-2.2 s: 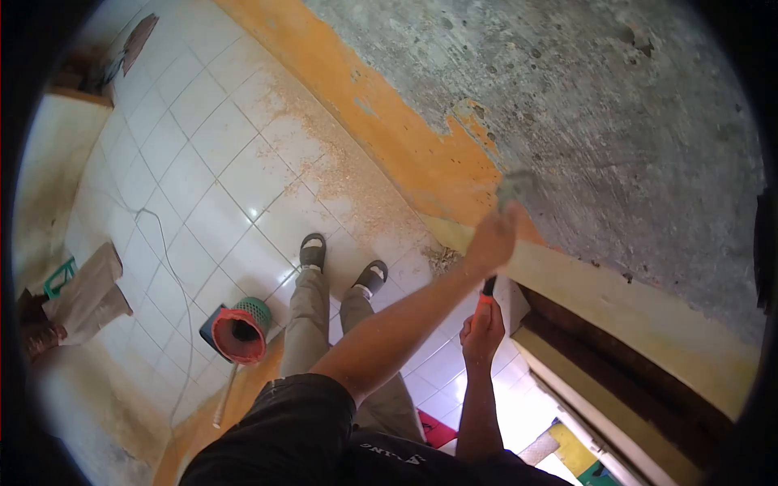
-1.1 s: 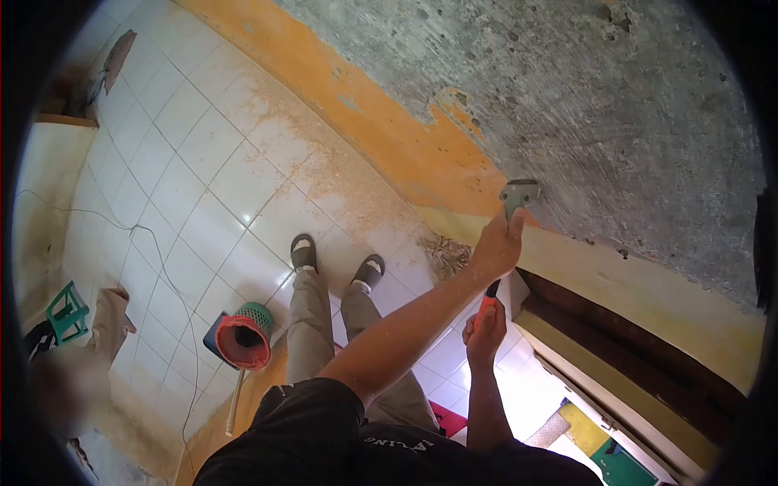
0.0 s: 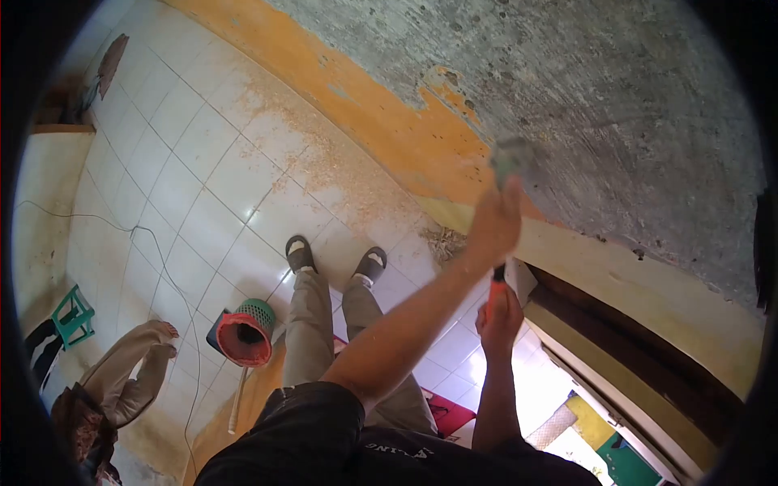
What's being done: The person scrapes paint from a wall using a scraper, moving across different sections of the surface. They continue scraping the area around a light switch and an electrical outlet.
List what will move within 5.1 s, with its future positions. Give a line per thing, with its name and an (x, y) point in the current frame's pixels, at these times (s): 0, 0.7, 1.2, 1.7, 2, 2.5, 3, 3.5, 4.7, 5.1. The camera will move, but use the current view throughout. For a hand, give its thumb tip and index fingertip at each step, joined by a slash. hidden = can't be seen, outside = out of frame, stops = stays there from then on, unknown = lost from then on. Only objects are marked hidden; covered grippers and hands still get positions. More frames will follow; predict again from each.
paint scraper with orange and black handle: (503, 231) (476, 216) (482, 226) (451, 186) (439, 168) (466, 208) (455, 201) (403, 129) (115, 80) outside
left hand: (515, 181)/(509, 190) (495, 161)/(496, 181) (496, 163)/(493, 173) (461, 129)/(468, 152) (441, 101)/(452, 126) (476, 146)/(477, 161) (463, 134)/(466, 151) (386, 52)/(411, 78) unknown
right hand: (499, 292)/(488, 285) (467, 274)/(455, 265) (467, 278)/(459, 270) (456, 250)/(447, 243) (446, 229)/(436, 226) (459, 266)/(452, 259) (453, 261)/(445, 255) (418, 188)/(414, 188) (146, 221)/(183, 174) (143, 124)/(193, 98)

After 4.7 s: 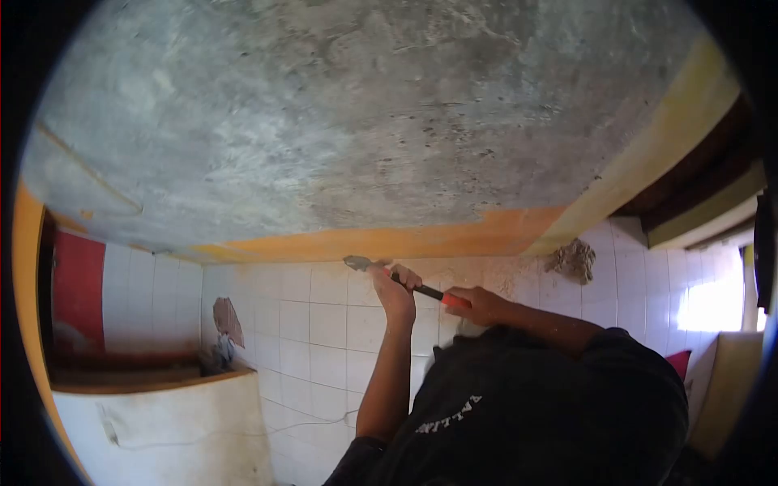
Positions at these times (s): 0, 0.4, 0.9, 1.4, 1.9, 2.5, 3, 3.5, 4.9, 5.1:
paint scraper with orange and black handle: (408, 284) (411, 246) (358, 241) (361, 220) (398, 207) (404, 214) (402, 217) (436, 209) (191, 247) (188, 254)
left hand: (371, 264)/(392, 263) (383, 214)/(408, 218) (343, 202)/(365, 218) (355, 176)/(376, 198) (407, 151)/(418, 182) (415, 160)/(423, 188) (412, 159)/(425, 188) (450, 154)/(459, 182) (163, 230)/(174, 220) (165, 241)/(177, 235)
right hand: (449, 312)/(446, 299) (432, 289)/(435, 276) (358, 284)/(369, 271) (357, 271)/(369, 257) (375, 259)/(395, 246) (380, 265)/(400, 251) (383, 268)/(403, 254) (412, 264)/(433, 250) (224, 284)/(226, 264) (213, 291)/(217, 276)

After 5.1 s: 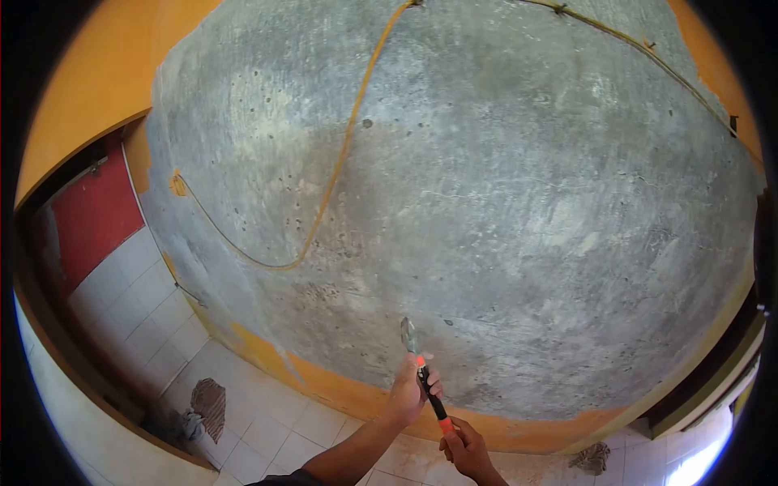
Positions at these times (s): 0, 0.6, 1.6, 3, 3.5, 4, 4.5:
paint scraper with orange and black handle: (429, 385) (255, 366) (192, 236) (171, 206) (155, 205) (146, 198) (143, 195)
left hand: (408, 355)/(429, 359) (236, 334)/(251, 338) (192, 215)/(196, 212) (174, 188)/(177, 185) (156, 188)/(160, 185) (149, 184)/(153, 182) (145, 180)/(150, 178)
right hand: (446, 434)/(445, 419) (271, 407)/(274, 399) (192, 267)/(196, 259) (165, 228)/(170, 224) (150, 221)/(155, 218) (140, 213)/(144, 210) (136, 208)/(141, 205)

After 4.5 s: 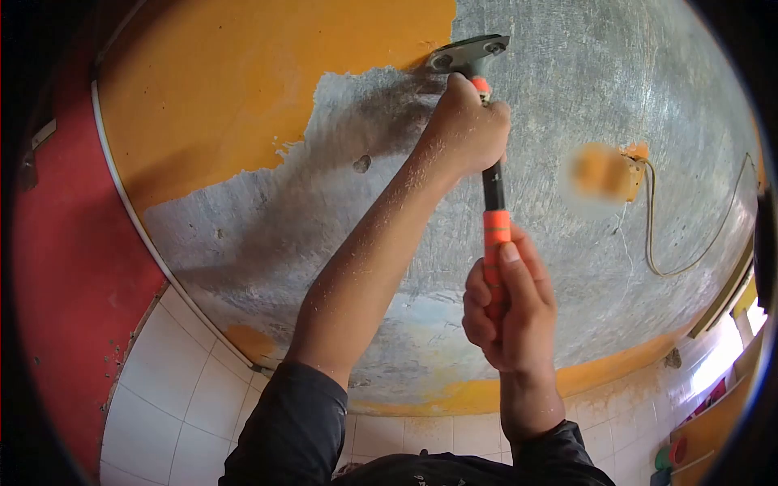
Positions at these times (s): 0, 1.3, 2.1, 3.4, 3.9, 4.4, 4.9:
paint scraper with orange and black handle: (491, 176) (504, 183) (483, 156) (496, 177) (502, 117) (524, 26) (527, 40)
left hand: (508, 107)/(486, 107) (515, 107)/(502, 107) (501, 76)/(492, 87) (491, 92)/(496, 100) (498, 54)/(501, 59) outside outside
right hand: (511, 245)/(490, 224) (534, 252)/(515, 211) (490, 253)/(492, 175) (506, 263)/(505, 199) (516, 187)/(511, 135) (544, 41)/(527, 2) (558, 74)/(540, 33)

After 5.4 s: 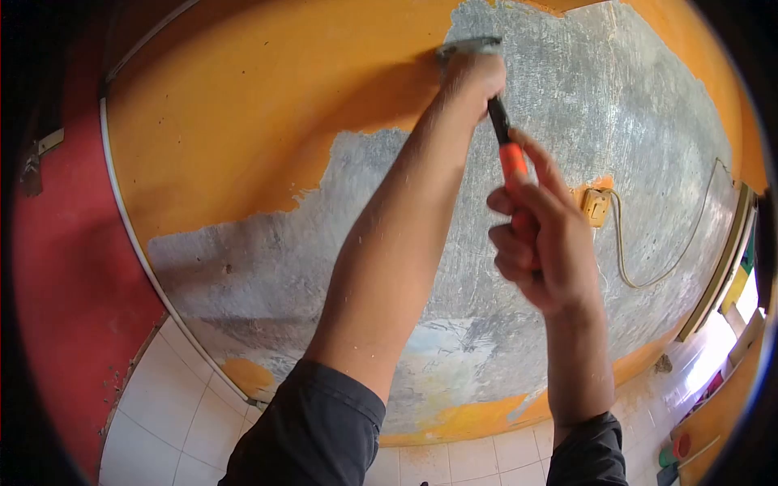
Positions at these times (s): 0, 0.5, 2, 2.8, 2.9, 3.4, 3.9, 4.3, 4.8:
paint scraper with orange and black handle: (503, 131) (502, 137) (511, 121) (502, 104) (504, 107) (505, 53) (511, 69) (485, 234) (480, 224)
left hand: (492, 80)/(495, 88) (498, 84)/(498, 88) (504, 72)/(499, 75) (494, 44)/(495, 62) (499, 47)/(500, 66) (492, 26)/(494, 30) (499, 45)/(497, 49) (487, 141)/(491, 176) (471, 126)/(481, 154)
right hand: (524, 177)/(510, 144) (522, 184)/(515, 143) (536, 160)/(524, 133) (534, 139)/(520, 114) (532, 143)/(518, 116) (529, 59)/(515, 53) (532, 84)/(519, 64) (496, 292)/(495, 253) (480, 291)/(485, 253)

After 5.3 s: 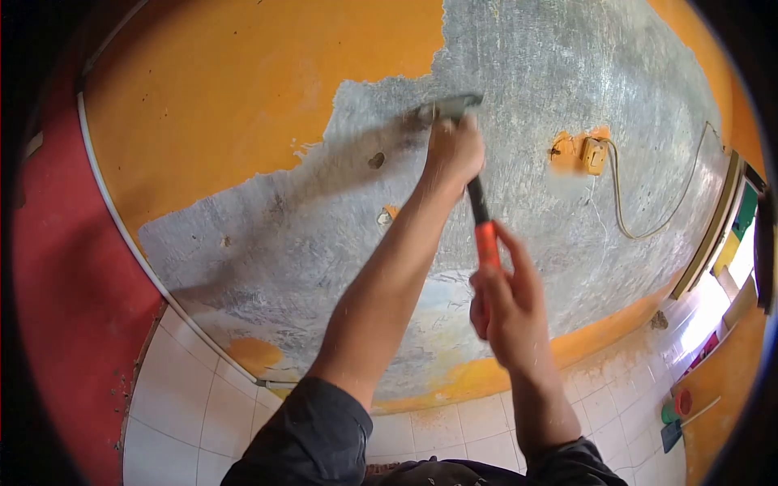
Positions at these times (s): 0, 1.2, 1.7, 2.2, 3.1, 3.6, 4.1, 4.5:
paint scraper with orange and black handle: (479, 204) (484, 162) (486, 151) (489, 174) (487, 162) (501, 122) (501, 107) (505, 110)
left hand: (467, 114)/(470, 138) (464, 74)/(467, 91) (465, 64)/(469, 79) (474, 80)/(487, 108) (468, 74)/(482, 93) (481, 38)/(493, 53) (483, 38)/(484, 48) (479, 30)/(491, 46)
right hand: (486, 266)/(489, 230) (490, 214)/(490, 183) (497, 205)/(497, 173) (496, 235)/(498, 199) (498, 224)/(497, 185) (515, 175)/(512, 139) (515, 167)/(510, 130) (525, 162)/(518, 122)

